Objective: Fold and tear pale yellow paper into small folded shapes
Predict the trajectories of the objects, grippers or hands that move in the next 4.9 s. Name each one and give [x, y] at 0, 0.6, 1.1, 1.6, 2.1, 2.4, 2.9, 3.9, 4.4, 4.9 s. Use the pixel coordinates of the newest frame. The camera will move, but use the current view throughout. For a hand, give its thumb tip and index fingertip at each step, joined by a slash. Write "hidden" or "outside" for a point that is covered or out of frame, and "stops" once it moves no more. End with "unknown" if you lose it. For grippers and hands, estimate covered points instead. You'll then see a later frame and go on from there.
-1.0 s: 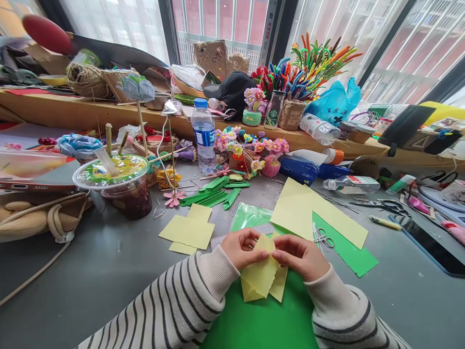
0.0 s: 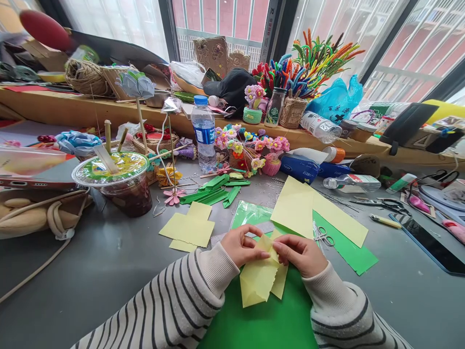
left hand: [273, 257]/[261, 238] [272, 258]/[262, 240] [273, 258]/[262, 240] [273, 257]/[262, 240] [273, 260]/[260, 239] [273, 257]/[258, 237] [273, 254]/[255, 236] [269, 244]/[250, 231] stops
right hand: [274, 243]/[273, 249] [272, 245]/[272, 250] [270, 246]/[271, 251] [269, 245]/[271, 253] [272, 243]/[274, 255] [274, 239]/[277, 255] [272, 243]/[275, 258] [273, 243]/[274, 257] [271, 247]/[274, 262] [269, 249]/[274, 265]

